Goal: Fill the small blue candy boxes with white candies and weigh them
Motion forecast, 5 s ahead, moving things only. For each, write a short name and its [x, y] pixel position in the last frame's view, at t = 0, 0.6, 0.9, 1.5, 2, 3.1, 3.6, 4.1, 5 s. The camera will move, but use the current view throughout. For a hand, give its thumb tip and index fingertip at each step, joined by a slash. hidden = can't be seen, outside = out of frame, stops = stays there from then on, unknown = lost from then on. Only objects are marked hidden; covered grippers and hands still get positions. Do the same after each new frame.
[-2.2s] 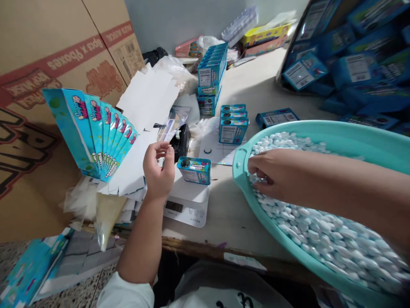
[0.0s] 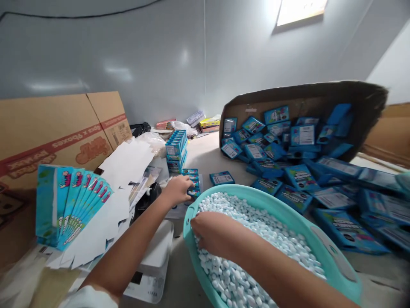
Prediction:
small blue candy box: [222, 179] [222, 179] [222, 179] [222, 179] [222, 179] [222, 179] [222, 179] [209, 172] [218, 197]
left hand: [189, 197]/[193, 190] [187, 173]/[188, 168] [186, 175]/[185, 175] [186, 193]/[187, 191] [184, 194]/[188, 191] [193, 174]/[193, 166] [230, 177]/[226, 172] [227, 174]/[213, 166] [224, 200]/[202, 177]

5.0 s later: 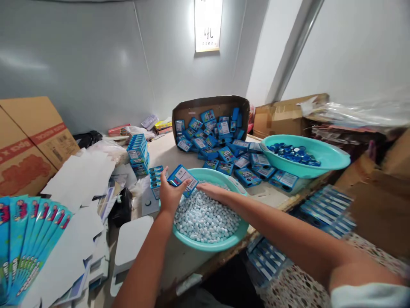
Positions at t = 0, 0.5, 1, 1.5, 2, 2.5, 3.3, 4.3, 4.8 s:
small blue candy box: [183, 181] [190, 183] [187, 192] [186, 194] [192, 194] [192, 198] stops
handful of white candies: hidden hidden hidden [205, 186] [205, 169] [194, 163] [187, 166] [192, 180] [187, 179]
left hand: [187, 179]/[169, 168] [192, 177]/[177, 171] [186, 183]/[176, 178] [186, 192]/[178, 183] [187, 191]/[182, 183] [188, 194]/[186, 183] [190, 194]/[188, 185] [190, 192]/[188, 183] [191, 190]/[188, 182]

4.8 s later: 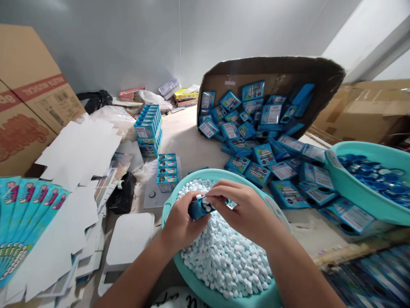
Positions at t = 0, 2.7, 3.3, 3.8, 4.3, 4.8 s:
small blue candy box: [201, 207] [191, 196] [201, 199] [208, 210] stops
handful of white candies: hidden hidden [236, 182] [224, 188] [218, 189] [212, 201]
left hand: [208, 212]/[206, 198] [198, 201]/[190, 184] [203, 208]/[200, 189] [210, 216]/[216, 203] stops

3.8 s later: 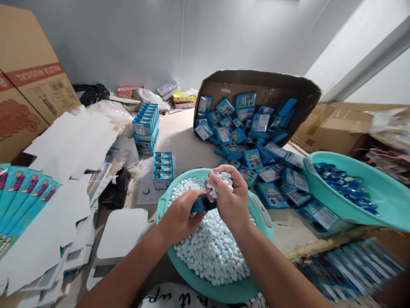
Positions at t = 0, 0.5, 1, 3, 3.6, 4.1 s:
small blue candy box: [202, 204] [201, 204] [202, 203] [209, 204] [194, 202] [194, 202]
handful of white candies: [219, 182] [214, 183] [208, 193] hidden hidden hidden
right hand: [210, 172]/[215, 174] [199, 179]/[207, 179] [208, 180]/[214, 187] [217, 221]/[229, 233] [200, 196]/[202, 205] [201, 193]/[204, 203]

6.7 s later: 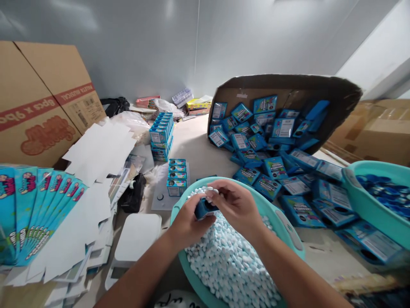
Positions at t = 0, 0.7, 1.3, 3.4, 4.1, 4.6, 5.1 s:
small blue candy box: [206, 208] [209, 206] [207, 209] [189, 197] [144, 216] stops
handful of white candies: [211, 193] [218, 202] [213, 200] hidden hidden hidden hidden
left hand: [213, 217]/[214, 198] [213, 216]/[213, 198] [213, 216]/[212, 199] [193, 210]/[183, 189] [133, 200]/[137, 189] [160, 206]/[164, 201] [166, 198]/[163, 195]
right hand: [206, 190]/[206, 191] [217, 187]/[210, 200] [235, 180]/[215, 199] [205, 201]/[209, 199] [212, 217]/[209, 208] [214, 219]/[210, 210] [217, 221]/[213, 210]

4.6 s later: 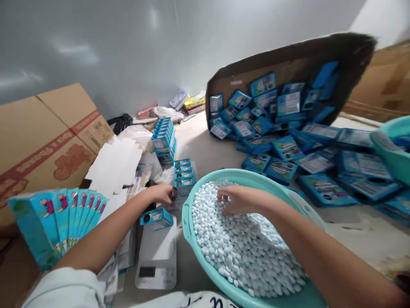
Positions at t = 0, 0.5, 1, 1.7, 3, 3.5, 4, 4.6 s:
left hand: [173, 208]/[176, 202] [178, 199]/[176, 197] [168, 166]/[170, 168] [171, 170]/[175, 163] [147, 243]/[144, 243] [153, 243]/[153, 246] [128, 207]/[140, 202] [152, 224]/[155, 203]
right hand: [226, 212]/[221, 204] [229, 214]/[223, 203] [228, 213]/[223, 203] [228, 213]/[223, 203] [215, 213]/[221, 207] unknown

